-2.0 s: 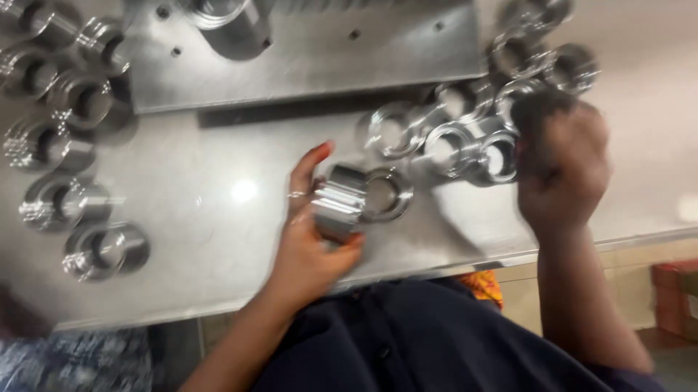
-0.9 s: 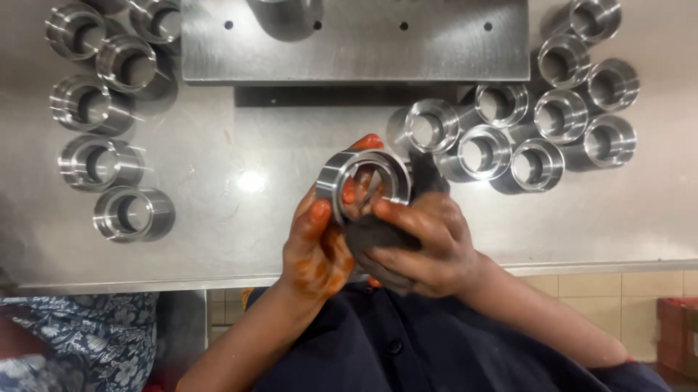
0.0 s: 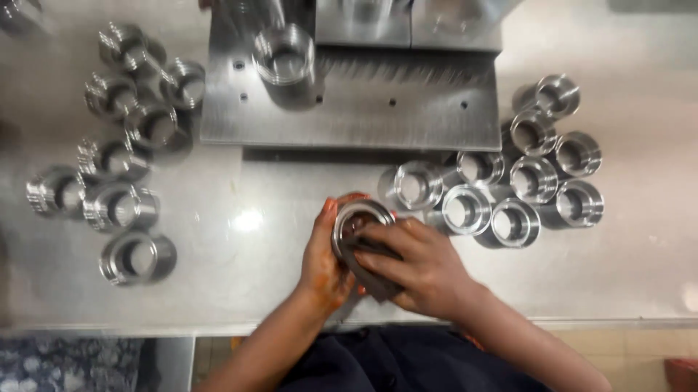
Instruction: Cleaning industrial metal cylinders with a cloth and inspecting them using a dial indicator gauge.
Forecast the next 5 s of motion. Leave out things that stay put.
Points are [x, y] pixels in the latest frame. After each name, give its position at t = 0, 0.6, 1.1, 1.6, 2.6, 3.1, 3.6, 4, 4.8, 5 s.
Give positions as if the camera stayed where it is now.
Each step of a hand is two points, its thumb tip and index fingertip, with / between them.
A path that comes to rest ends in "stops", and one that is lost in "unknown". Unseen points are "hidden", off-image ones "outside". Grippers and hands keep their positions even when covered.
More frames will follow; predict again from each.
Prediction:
dark cleaning cloth: [374, 267] outside outside outside [465, 31] [443, 42] [449, 95] [495, 278] [481, 278] [414, 244]
steel cylinder: [363, 229] outside outside outside outside outside [468, 43] [453, 257] [465, 252] [465, 252]
steel cylinder: [137, 258] [154, 239] [148, 251] [172, 243] [202, 233] [201, 234] [216, 237] [217, 240] [216, 223] [216, 223]
left hand: [327, 204]/[362, 201] [162, 221]/[110, 211] [148, 230]/[114, 230] [206, 244]/[182, 248] [227, 228]/[211, 228] [233, 231]/[216, 230] [235, 234]/[218, 233] [245, 246]/[217, 245] [460, 311]/[451, 227] [389, 251]/[393, 239]
right hand: [373, 275]/[358, 248] [496, 36]/[484, 0] [441, 4]/outside outside [448, 1]/outside outside [456, 80]/[475, 70] [450, 291]/[449, 272] [513, 288]/[497, 269] [490, 230]/[494, 202]

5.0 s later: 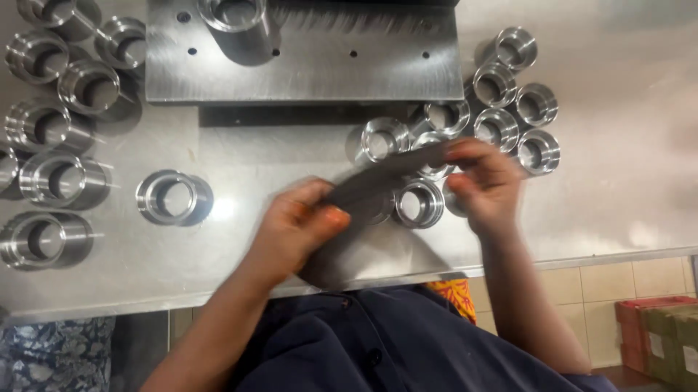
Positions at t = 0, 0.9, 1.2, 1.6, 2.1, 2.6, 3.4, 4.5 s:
dark cleaning cloth: [365, 207] [295, 181] [324, 142] [354, 147] [344, 154] [360, 161] [346, 156] [349, 197]
left hand: [339, 214]/[344, 203] [287, 174]/[289, 156] [323, 180]/[310, 134] [347, 184]/[331, 131] [333, 172]/[322, 151] [353, 195]/[340, 186] [359, 200]/[361, 192] [291, 210]/[280, 215]
right hand: [440, 188]/[445, 159] [462, 73]/[479, 47] [504, 64]/[515, 51] [389, 160]/[381, 163] [375, 172]/[387, 155] [413, 172]/[414, 167] [388, 184]/[381, 185] [433, 180]/[427, 176]

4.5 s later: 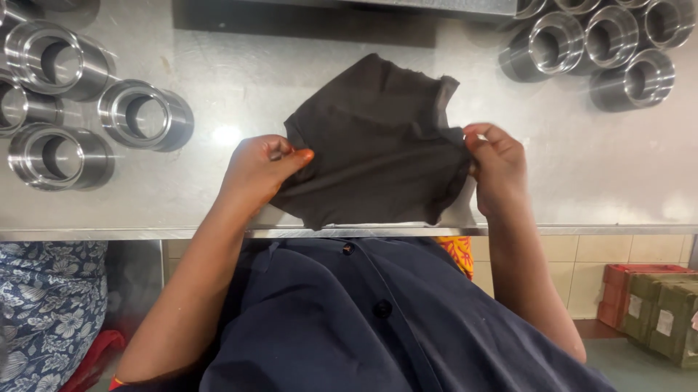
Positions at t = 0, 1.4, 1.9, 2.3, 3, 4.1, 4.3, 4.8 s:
dark cleaning cloth: [373, 147] [322, 266] [271, 317] [433, 285] outside outside outside outside
steel cylinder: [145, 115] [145, 115] [145, 115] [138, 127] outside [367, 28] outside [327, 2]
left hand: [308, 154]/[295, 159] [296, 299]/[311, 232] [244, 290]/[220, 232] [231, 177]/[191, 146] [381, 66]/outside [370, 76]/outside [315, 8]/outside outside
right hand: [469, 138]/[462, 133] [360, 324]/[339, 286] outside/[284, 360] [444, 278]/[422, 256] outside [356, 3]/outside outside [353, 26]/outside

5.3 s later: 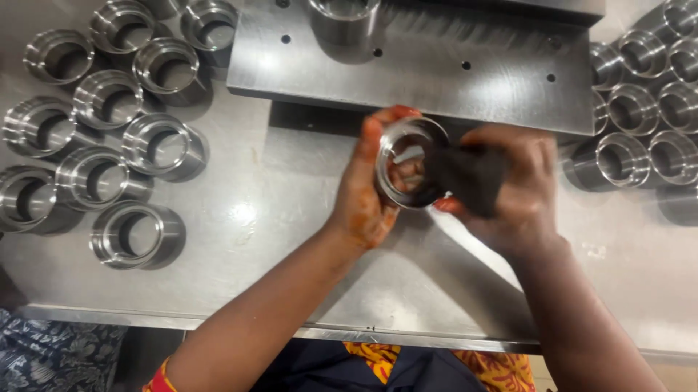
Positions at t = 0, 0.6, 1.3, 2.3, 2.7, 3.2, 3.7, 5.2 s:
dark cleaning cloth: [469, 174] [435, 195] [443, 184] outside outside outside [487, 227] [474, 306]
steel cylinder: [414, 162] [424, 162] [418, 158] outside outside outside [476, 213] [496, 212]
steel cylinder: [136, 235] [136, 235] [136, 235] [136, 235] [136, 235] [136, 235] [196, 271] [388, 320]
left hand: [366, 124]/[411, 114] [407, 144]/[428, 130] [411, 124]/[423, 126] [450, 157]/[442, 138] [441, 165]/[438, 149] [184, 252]/[135, 238] [226, 286]/[193, 275] [347, 310]/[387, 243]
right hand: [424, 212]/[441, 168] [414, 216]/[426, 193] [413, 207]/[421, 185] outside outside outside [481, 243]/[497, 222] [419, 337]/[441, 292]

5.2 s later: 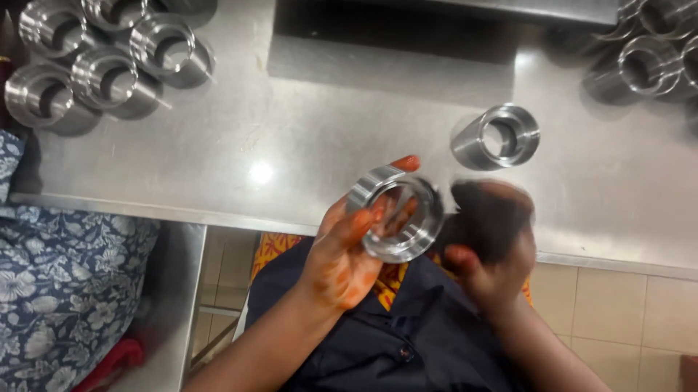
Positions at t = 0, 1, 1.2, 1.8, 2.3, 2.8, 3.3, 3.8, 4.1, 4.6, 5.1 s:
dark cleaning cloth: [485, 221] [545, 8] outside outside outside [495, 195] [473, 222] [412, 248] [467, 205] [422, 192] outside
steel cylinder: [395, 213] outside outside outside outside [565, 102] stops
steel cylinder: [113, 78] [113, 78] [113, 78] [133, 77] [130, 77] [363, 176] [444, 240] [397, 186] [418, 181] [416, 177] outside
left hand: [355, 207]/[399, 163] [349, 47]/[340, 4] [225, 90]/[165, 53] [190, 93]/[137, 98] [187, 104]/[134, 100] [378, 218]/[357, 143] [453, 278]/[470, 231] [358, 197]/[410, 148] [380, 168]/[413, 154] [379, 132]/[424, 141] [383, 60]/[375, 27]
right hand: [427, 251]/[452, 210] [513, 42]/[552, 8] outside outside [585, 26]/[625, 14] [479, 182]/[484, 150] [420, 209]/[438, 174] [400, 252]/[430, 235] [434, 208]/[444, 176] [435, 216]/[453, 208] outside

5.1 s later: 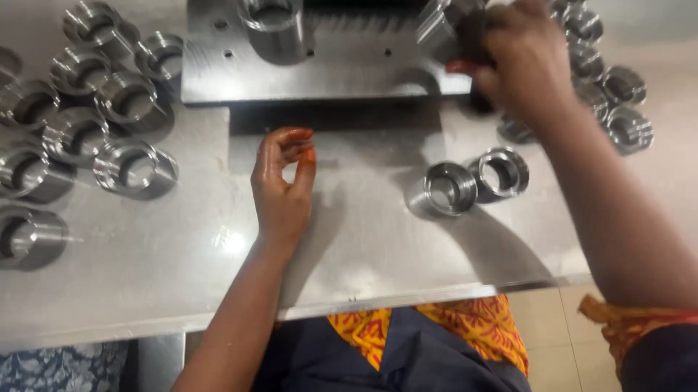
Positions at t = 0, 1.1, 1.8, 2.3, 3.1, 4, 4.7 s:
dark cleaning cloth: [476, 44] hidden [523, 206] [401, 246] [446, 302] [436, 269] [423, 291]
steel cylinder: [445, 27] hidden [514, 178] stops
steel cylinder: [135, 169] [135, 169] [266, 225] [411, 328] [368, 321] [355, 317] [357, 314]
left hand: [325, 165]/[313, 139] [293, 175]/[283, 162] [284, 239]/[247, 197] [417, 342]/[411, 296] [361, 298]/[377, 244] [326, 264]/[371, 241] [336, 261]/[364, 279]
right hand: [449, 75]/[476, 60] [418, 8]/outside [494, 213]/[507, 190] [372, 291]/[369, 265] [408, 321]/[426, 289] [411, 292]/[419, 246] [398, 296]/[421, 286]

